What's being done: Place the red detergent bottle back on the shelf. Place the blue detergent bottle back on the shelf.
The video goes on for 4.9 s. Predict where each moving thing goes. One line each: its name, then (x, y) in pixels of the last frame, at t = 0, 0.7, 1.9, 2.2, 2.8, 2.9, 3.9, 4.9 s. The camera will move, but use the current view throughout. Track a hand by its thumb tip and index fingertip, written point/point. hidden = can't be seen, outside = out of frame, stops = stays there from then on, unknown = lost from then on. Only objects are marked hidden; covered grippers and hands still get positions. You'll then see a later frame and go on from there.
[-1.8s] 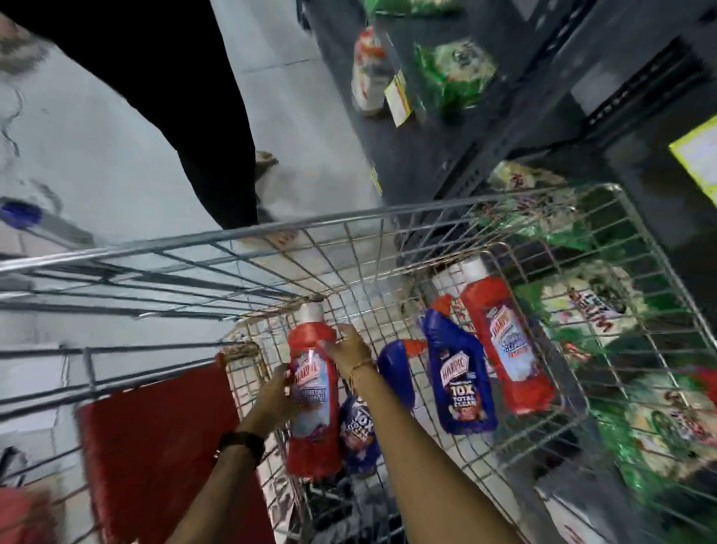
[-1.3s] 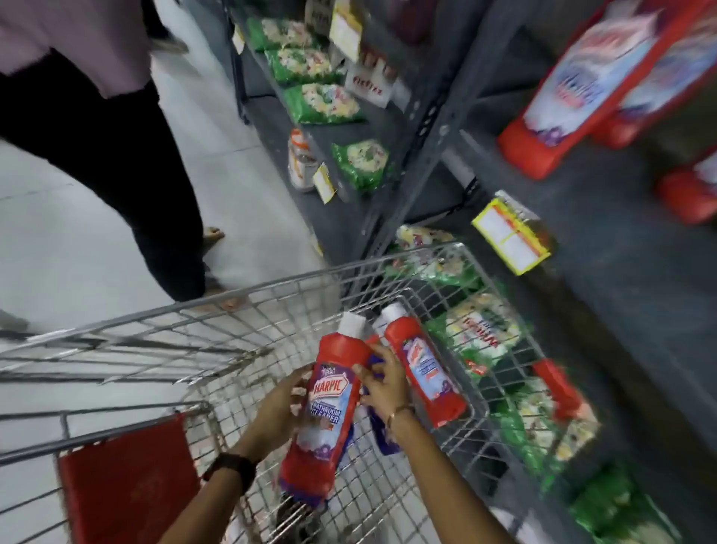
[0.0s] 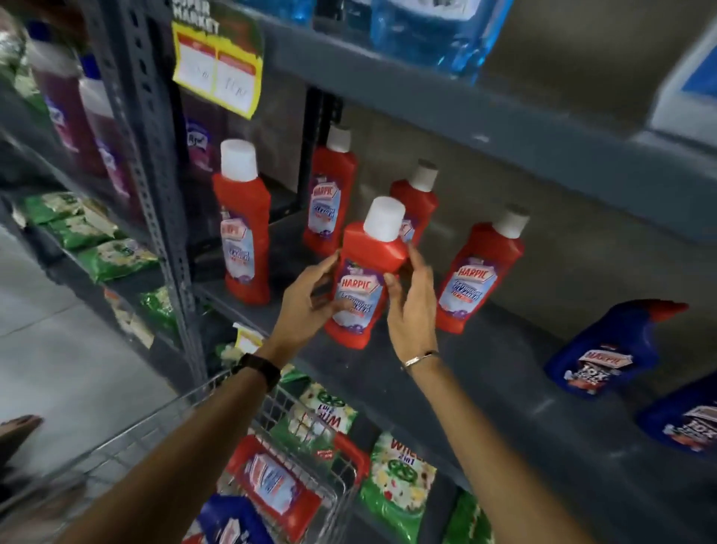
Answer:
red Harpic bottle with white cap: (274, 485) (265, 480) (245, 442) (345, 378) (457, 341) (459, 342) hidden (468, 337)
blue Harpic bottle with orange cap: (233, 523) (233, 523) (233, 523) (233, 523) (233, 523) (233, 523) outside (268, 448)
left hand: (349, 304)/(335, 253) (232, 484)/(224, 470) (227, 432)/(226, 402) (336, 382)/(340, 326) (460, 323)/(460, 283) (465, 323)/(462, 283) outside (243, 520)/(237, 464)
right hand: (390, 272)/(408, 241) (263, 497)/(287, 473) (221, 495)/(257, 462) (320, 431)/(354, 411) (433, 378)/(469, 365) (433, 377)/(470, 367) (231, 510)/(250, 491) (280, 467)/(304, 432)

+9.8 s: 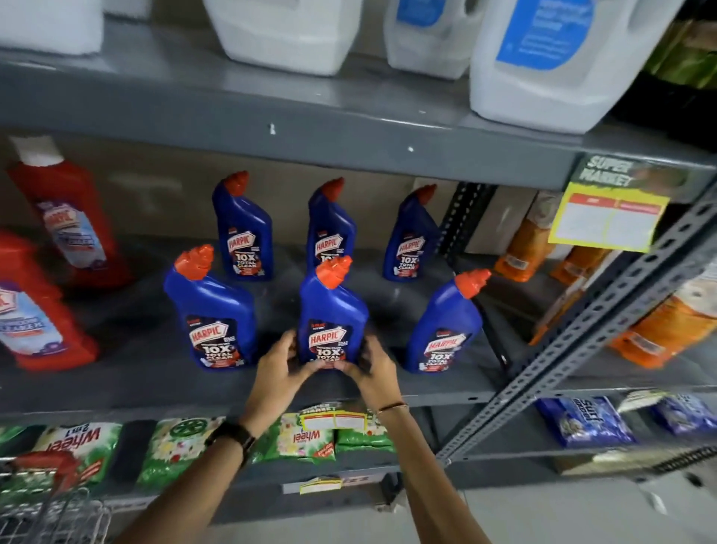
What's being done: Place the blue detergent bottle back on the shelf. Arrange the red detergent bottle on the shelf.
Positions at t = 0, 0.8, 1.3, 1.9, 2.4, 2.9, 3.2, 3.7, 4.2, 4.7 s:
red Harpic bottle with white cap: (28, 308) (28, 308) (28, 308) (28, 308) (28, 308) (35, 300) (28, 298) (37, 296) stops
blue Harpic bottle with orange cap: (330, 320) (346, 327) (346, 327) (346, 327) (346, 327) (346, 327) (346, 327) (346, 327) hidden hidden
blue Harpic bottle with orange cap: (211, 314) (211, 314) (219, 313) (231, 320) stops
left hand: (323, 361)/(308, 328) (268, 393)/(263, 364) (201, 351)/(191, 324) (207, 354)/(199, 325) (10, 357)/outside (14, 348)/(24, 327) outside outside outside outside
right hand: (335, 366)/(351, 342) (324, 401)/(334, 378) (235, 359)/(254, 335) (242, 363)/(262, 334) (73, 377)/(99, 330) (40, 363)/(71, 341) (38, 369)/(76, 340) outside outside outside

